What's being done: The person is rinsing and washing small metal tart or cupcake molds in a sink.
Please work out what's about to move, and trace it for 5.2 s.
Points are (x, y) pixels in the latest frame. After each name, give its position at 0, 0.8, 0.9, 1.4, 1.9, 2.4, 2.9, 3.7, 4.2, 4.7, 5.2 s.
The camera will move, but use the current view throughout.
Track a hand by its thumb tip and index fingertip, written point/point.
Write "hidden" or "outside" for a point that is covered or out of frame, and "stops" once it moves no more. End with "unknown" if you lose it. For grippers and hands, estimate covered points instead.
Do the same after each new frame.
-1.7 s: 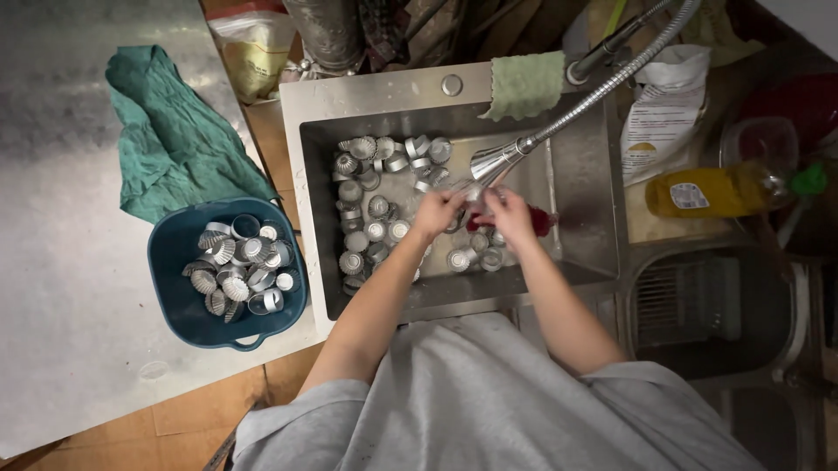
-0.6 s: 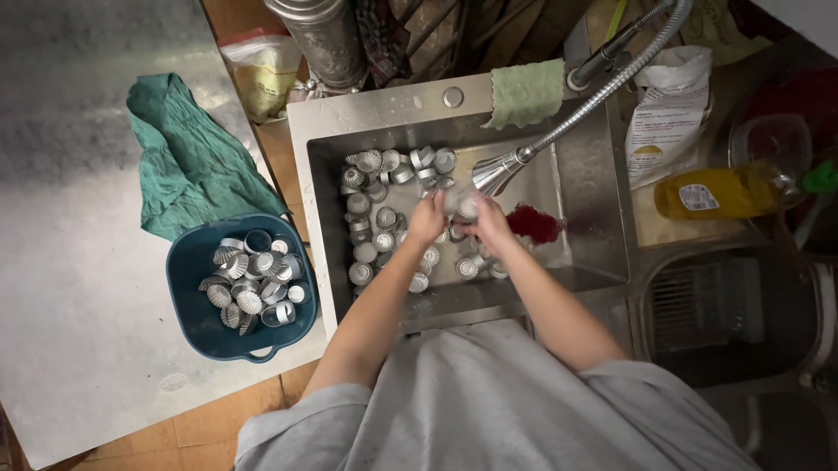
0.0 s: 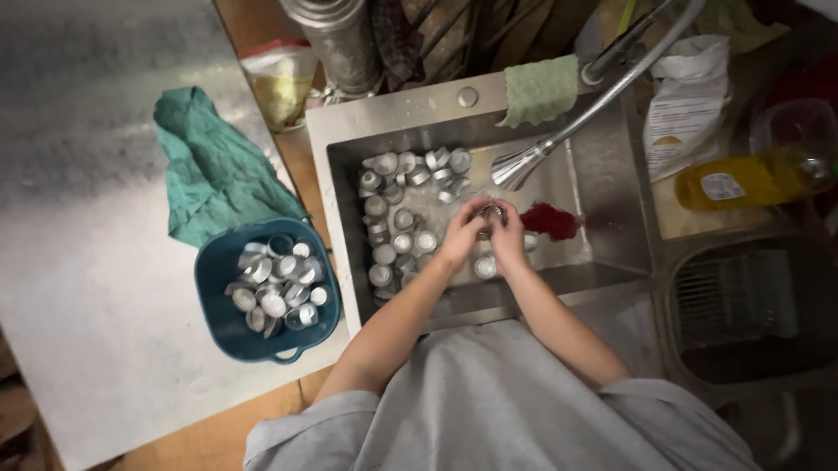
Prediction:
stack of fluted metal tart molds: (488, 216) (270, 278) (267, 300) stops
stack of fluted metal tart molds: hidden hidden hidden (458, 225) (480, 212) (473, 214) (494, 203) (484, 219) (492, 213) (492, 208) (486, 213)
left hand: (486, 223)/(492, 202) (298, 287)/(279, 273) (296, 292)/(282, 280) (398, 252)/(395, 244) (484, 204)/(469, 193) (474, 228)/(464, 196) (487, 196)/(489, 182) (496, 219)/(489, 199) (485, 206)/(486, 192) (496, 218)/(491, 196) (479, 213)/(475, 190)
right hand: (491, 214)/(495, 201) (440, 245)/(450, 222) (419, 262)/(432, 222) (441, 236)/(444, 219) (507, 192)/(483, 195) (499, 200)/(485, 202) (516, 196)/(521, 182) (499, 232)/(499, 207) (496, 210)/(492, 197) (503, 209)/(499, 201) (511, 208)/(510, 204)

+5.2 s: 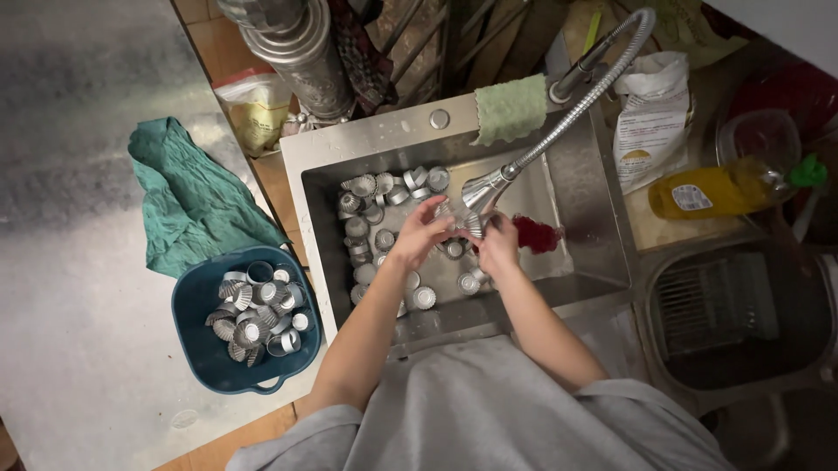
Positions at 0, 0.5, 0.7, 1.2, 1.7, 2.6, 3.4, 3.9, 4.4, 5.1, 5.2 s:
stack of fluted metal tart molds: (463, 220) (449, 209) (448, 222) (426, 249) (372, 243) (243, 316) stops
bunch of fluted metal tart molds: hidden hidden hidden hidden hidden (412, 217) (455, 213) (456, 214) (451, 207) (466, 209) (466, 210)
left hand: (451, 220)/(446, 198) (438, 223)/(441, 201) (441, 232)/(437, 209) (405, 222)/(412, 220) (369, 245)/(360, 237) (335, 269)/(331, 262) (440, 203)/(448, 200) (449, 208)/(450, 199) (463, 218)/(453, 199) (474, 215)/(468, 194) (473, 219)/(465, 191)
right hand: (483, 213)/(482, 208) (462, 201)/(457, 193) (452, 218)/(450, 205) (406, 259)/(405, 246) (420, 264)/(430, 226) (398, 225)/(405, 203) (461, 201)/(461, 199) (466, 199)/(459, 203) (463, 200)/(459, 197) (476, 194)/(473, 200) (471, 199)/(467, 205)

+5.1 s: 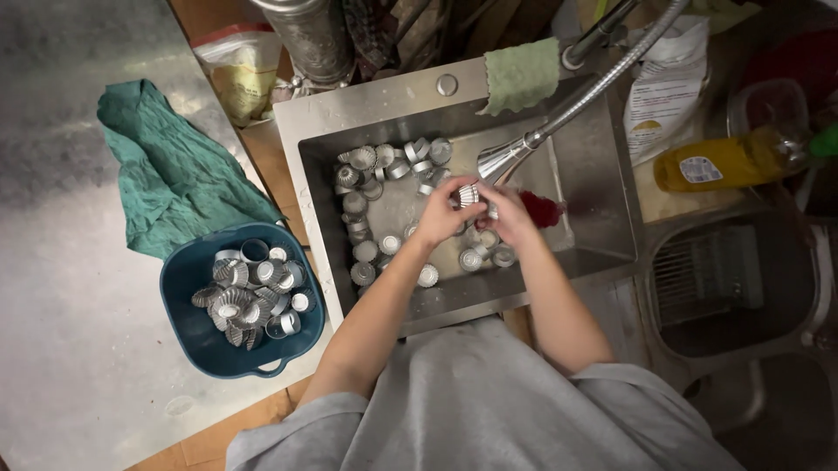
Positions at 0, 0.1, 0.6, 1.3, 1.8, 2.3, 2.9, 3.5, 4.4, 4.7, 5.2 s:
bunch of fluted metal tart molds: (473, 198) (473, 198) (471, 196) (466, 191) (470, 199) (466, 199) (422, 216) (266, 256) stops
small fluted metal mold: hidden hidden hidden hidden hidden hidden (395, 241) (438, 213) (471, 184) (415, 215) (216, 267)
left hand: (483, 205)/(477, 182) (482, 208)/(475, 179) (479, 209)/(475, 178) (451, 194)/(452, 167) (467, 191)/(463, 182) (426, 199)/(428, 189) (401, 239)/(393, 232) (435, 207)/(433, 198) (469, 193)/(470, 166) (412, 226)/(415, 202) (259, 291)/(216, 269)
right hand: (485, 182)/(481, 188) (479, 187)/(475, 193) (479, 186)/(472, 193) (483, 181)/(477, 183) (471, 219)/(468, 189) (470, 194)/(455, 194) (417, 217)/(403, 221) (437, 240)/(431, 198) (487, 177)/(476, 184) (464, 203)/(454, 214) (357, 220)/(361, 203)

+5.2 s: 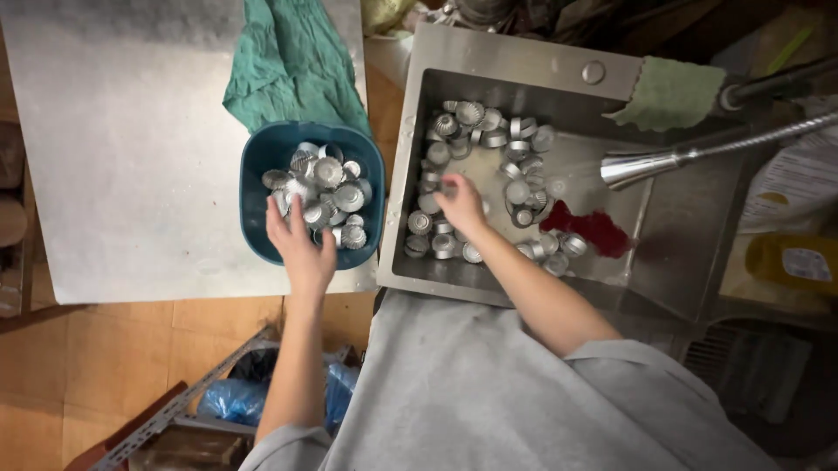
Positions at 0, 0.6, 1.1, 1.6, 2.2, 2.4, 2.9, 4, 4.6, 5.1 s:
fluted metal tart mold: hidden (456, 198) (519, 190) (522, 195) (539, 194) (525, 189) (533, 190) (526, 184) (532, 181) (540, 185)
fluted metal tart mold: hidden (463, 209) (561, 209) (559, 200) (575, 208) (561, 203) (566, 213) (554, 208) (571, 198) (565, 209)
left hand: (324, 231)/(295, 196) (413, 226)/(412, 204) (531, 188)/(531, 174) (534, 192)/(537, 179) (549, 193)/(553, 178) (540, 202)/(553, 181) (550, 208)/(558, 180) (536, 193)/(546, 168) (546, 184)/(549, 175) (549, 171)/(554, 172)
right hand: (436, 195)/(445, 178) (459, 209)/(464, 197) (562, 206)/(564, 194) (559, 199)/(561, 195) (571, 202)/(575, 196) (559, 200)/(565, 201) (571, 204)/(578, 194) (564, 198)/(560, 191) (581, 191)/(564, 185) (580, 198)/(567, 194)

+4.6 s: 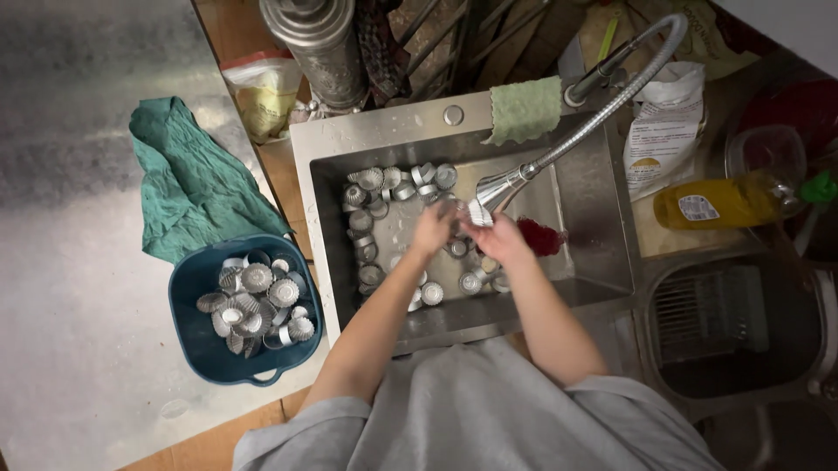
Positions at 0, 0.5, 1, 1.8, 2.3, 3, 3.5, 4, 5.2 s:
fluted metal tart mold: (450, 209) (456, 211) (464, 216) (436, 254) (433, 250) (286, 303) (284, 269) stops
fluted metal tart mold: (479, 213) (478, 225) (512, 236) (452, 261) (454, 317) (351, 290) (224, 312) stops
pair of fluted metal molds: hidden hidden hidden hidden hidden hidden (377, 281) (416, 262) (448, 224)
left hand: (453, 210)/(452, 202) (448, 199)/(454, 198) (469, 207)/(479, 209) (433, 256)/(438, 246) (424, 264)/(440, 259) (282, 303)/(259, 284) (393, 294)/(387, 267) (419, 269)/(415, 264) (451, 237)/(429, 203)
right hand: (485, 205)/(470, 205) (488, 210)/(476, 211) (517, 228)/(505, 224) (473, 242)/(464, 231) (477, 230)/(464, 234) (357, 286)/(363, 251) (449, 289)/(458, 263) (445, 261)/(435, 262) (457, 227)/(453, 214)

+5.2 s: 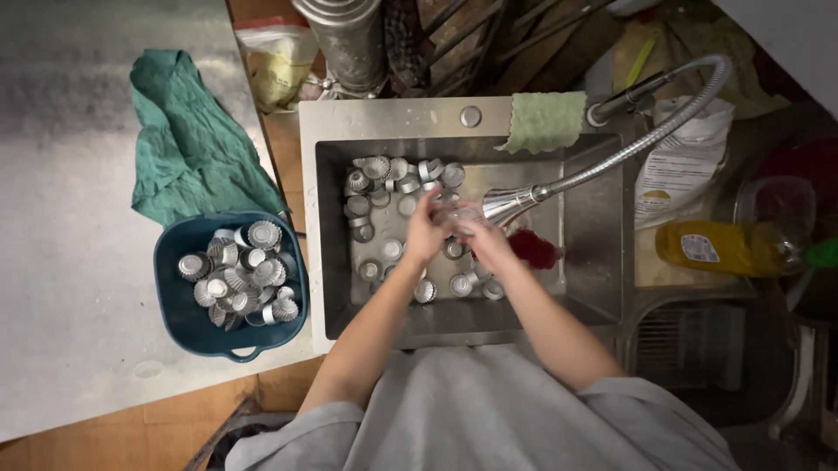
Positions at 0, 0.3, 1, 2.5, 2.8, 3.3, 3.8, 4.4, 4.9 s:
pair of fluted metal molds: (453, 215) (481, 231) (455, 246) (293, 273) stops
stack of fluted metal tart molds: hidden hidden hidden (477, 228) (489, 240) (481, 224) (474, 233) (484, 229) (486, 225)
left hand: (453, 228)/(437, 189) (469, 219)/(464, 204) (436, 256)/(444, 235) (434, 224)/(436, 225) (488, 219)/(493, 218) (487, 234)/(484, 214) (486, 232)/(478, 211) (493, 247)/(487, 214) (474, 219)/(475, 194)
right hand: (462, 219)/(459, 205) (478, 239)/(487, 220) (455, 257)/(462, 235) (471, 209)/(469, 213) (499, 215)/(491, 225) (495, 203)/(490, 203) (491, 201)/(488, 206) (499, 222)/(491, 221) (525, 206)/(500, 212)

